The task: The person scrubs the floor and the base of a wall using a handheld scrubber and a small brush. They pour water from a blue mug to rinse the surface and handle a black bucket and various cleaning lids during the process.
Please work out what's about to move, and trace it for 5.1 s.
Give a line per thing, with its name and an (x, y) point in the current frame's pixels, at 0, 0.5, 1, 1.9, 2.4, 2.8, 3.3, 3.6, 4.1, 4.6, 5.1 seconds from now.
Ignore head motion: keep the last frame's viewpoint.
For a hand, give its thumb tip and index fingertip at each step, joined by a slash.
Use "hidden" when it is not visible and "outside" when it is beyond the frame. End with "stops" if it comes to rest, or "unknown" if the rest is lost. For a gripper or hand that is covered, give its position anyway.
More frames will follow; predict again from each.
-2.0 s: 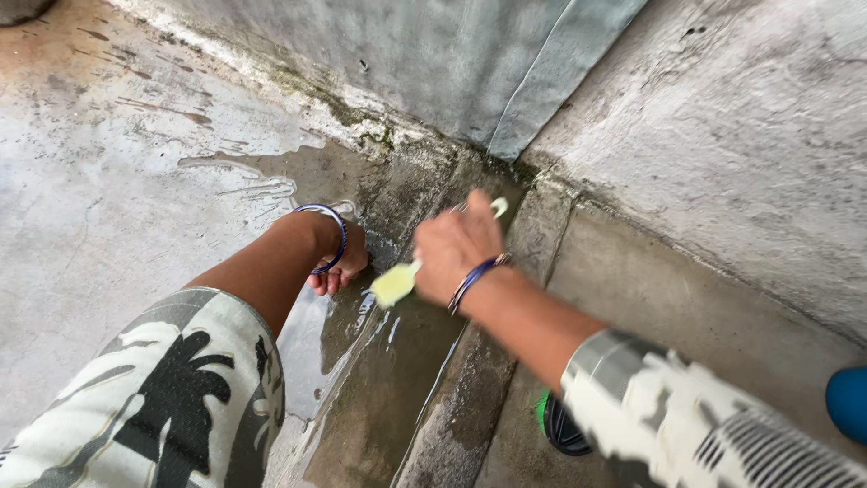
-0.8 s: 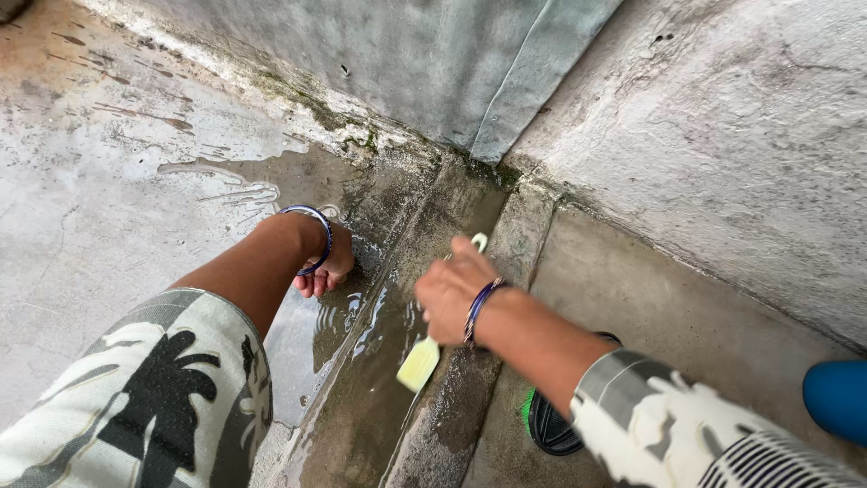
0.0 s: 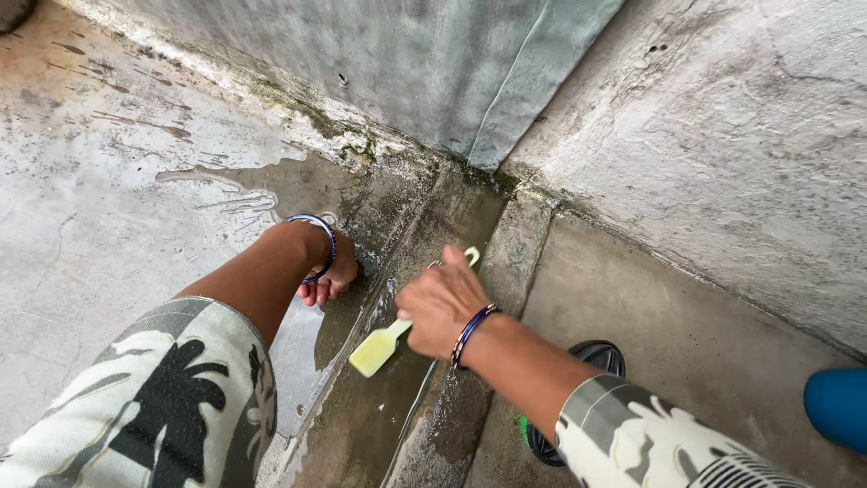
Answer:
small pale yellow handled brush: (406, 321) (453, 258) (491, 210) (545, 259) (573, 281) (747, 435) stops
blue plastic mug: (837, 408) (837, 408) (837, 408) (837, 408) (837, 408) (837, 408) (859, 353) (781, 397) (659, 250) (571, 270) (708, 372)
left hand: (335, 289)/(334, 297) (332, 290)/(332, 299) (339, 288)/(337, 295) (355, 282)/(352, 289) (425, 258)/(417, 274) (576, 280)/(559, 280) (696, 390)/(696, 350) (693, 355)/(685, 344) (518, 269)/(511, 265) (464, 257)/(451, 254) (642, 308)/(620, 299)
right hand: (431, 305)/(431, 319) (456, 256)/(462, 269) (481, 227)/(494, 230) (556, 263)/(562, 268) (586, 287)/(593, 296) (767, 333)/(768, 317) outside outside (675, 306)/(642, 276) (543, 332)/(518, 299) (847, 467)/(797, 391)

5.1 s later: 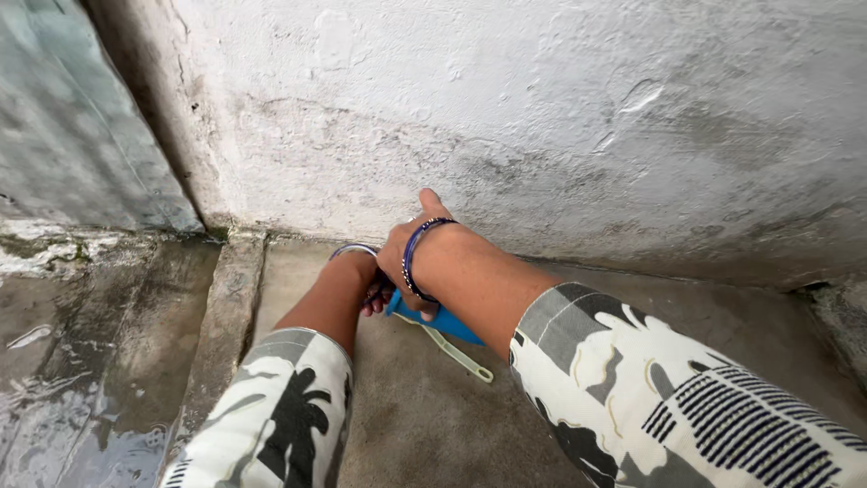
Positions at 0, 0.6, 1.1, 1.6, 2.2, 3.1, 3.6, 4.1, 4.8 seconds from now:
small pale yellow handled brush: (444, 344) (444, 344) (444, 344) (476, 345) (813, 477) stops
black oval scrubber with green bristles: (314, 363) (314, 363) (314, 363) (314, 363) hidden hidden hidden hidden (370, 338)
blue plastic mug: (433, 312) (643, 330) (654, 329) (839, 390) outside outside outside outside (434, 295)
left hand: (389, 288)/(379, 290) (504, 321)/(501, 316) (427, 340)/(437, 318) (472, 359)/(484, 353) outside outside outside (785, 329)/(790, 319) (376, 327)/(360, 276)
right hand: (436, 318)/(414, 288) (641, 369)/(633, 360) (673, 367)/(662, 363) (791, 413)/(765, 387) outside outside outside outside (443, 326)/(440, 329)

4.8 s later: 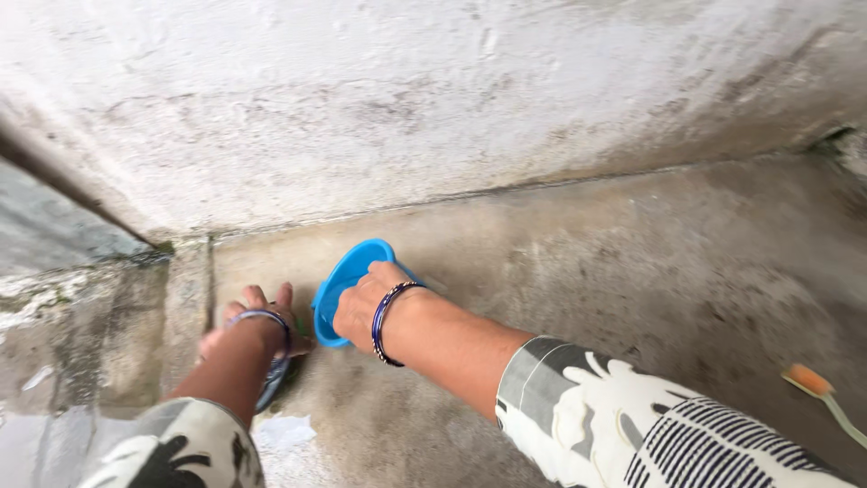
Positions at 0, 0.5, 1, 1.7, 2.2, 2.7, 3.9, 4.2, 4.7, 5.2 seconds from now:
black oval scrubber with green bristles: (275, 363) (238, 280) (306, 277) (447, 312) (534, 313) (534, 313) (498, 294) (589, 303) (533, 250) (542, 231)
blue plastic mug: (360, 293) (336, 280) (423, 279) (582, 283) (409, 316) outside (695, 221) (685, 220) stops
left hand: (310, 341)/(287, 291) (288, 296)/(279, 256) (327, 291)/(314, 256) (427, 320)/(405, 284) (255, 313)/(260, 294) (264, 345)/(269, 341) (478, 312)/(460, 271) (571, 318)/(559, 285) (499, 283)/(494, 251) (516, 256)/(508, 228)
right hand: (368, 326)/(370, 329) (311, 318)/(321, 320) (451, 289)/(453, 298) (567, 258)/(546, 255) (387, 322)/(374, 316) (234, 447)/(225, 418) (637, 211)/(634, 191) (550, 261)/(537, 249) (525, 253)/(522, 248) (543, 241)/(542, 226)

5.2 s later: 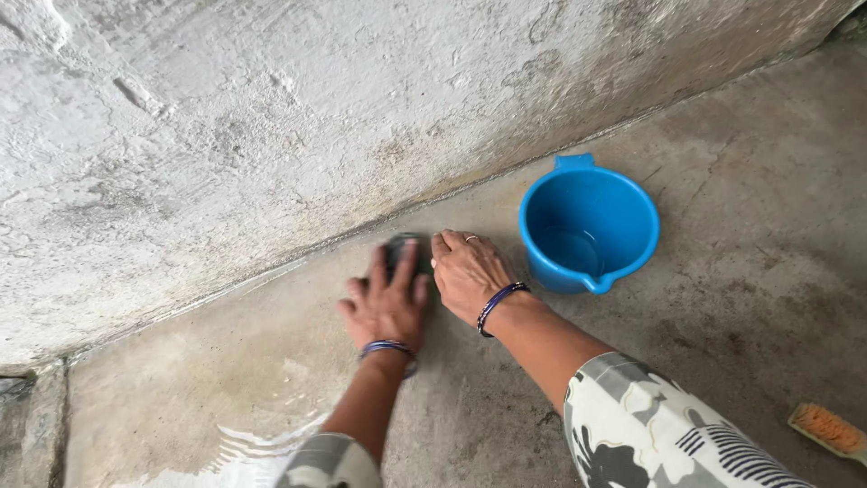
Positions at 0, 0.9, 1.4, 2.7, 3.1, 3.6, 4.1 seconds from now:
black oval scrubber with green bristles: (401, 271) (404, 324) (402, 311) (760, 266) (633, 197) (528, 174) (597, 178)
blue plastic mug: (587, 226) (587, 226) (579, 222) outside outside stops
left hand: (420, 285)/(408, 250) (435, 317)/(421, 276) (430, 308)/(415, 269) (734, 299)/(743, 253) (619, 215)/(610, 177) (541, 183)/(518, 156) (597, 192)/(580, 158)
right hand: (437, 267)/(440, 244) (416, 262)/(416, 250) (531, 252)/(559, 204) outside (793, 232)/outside (679, 252)/(682, 212) (658, 242)/(658, 226)

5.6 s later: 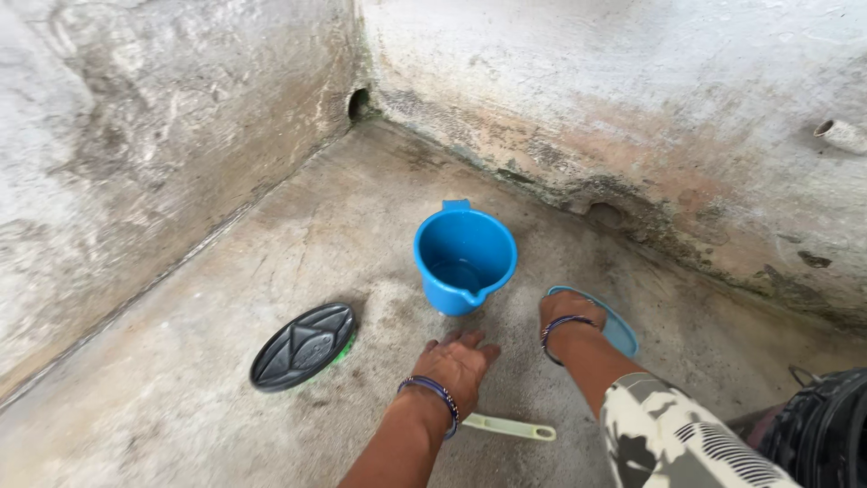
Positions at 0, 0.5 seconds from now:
light blue oval lid-like scrubber: (596, 323) (349, 400)
left hand: (461, 376)/(496, 352) (314, 396)/(325, 312)
right hand: (558, 331)/(568, 297) (332, 377)/(346, 366)

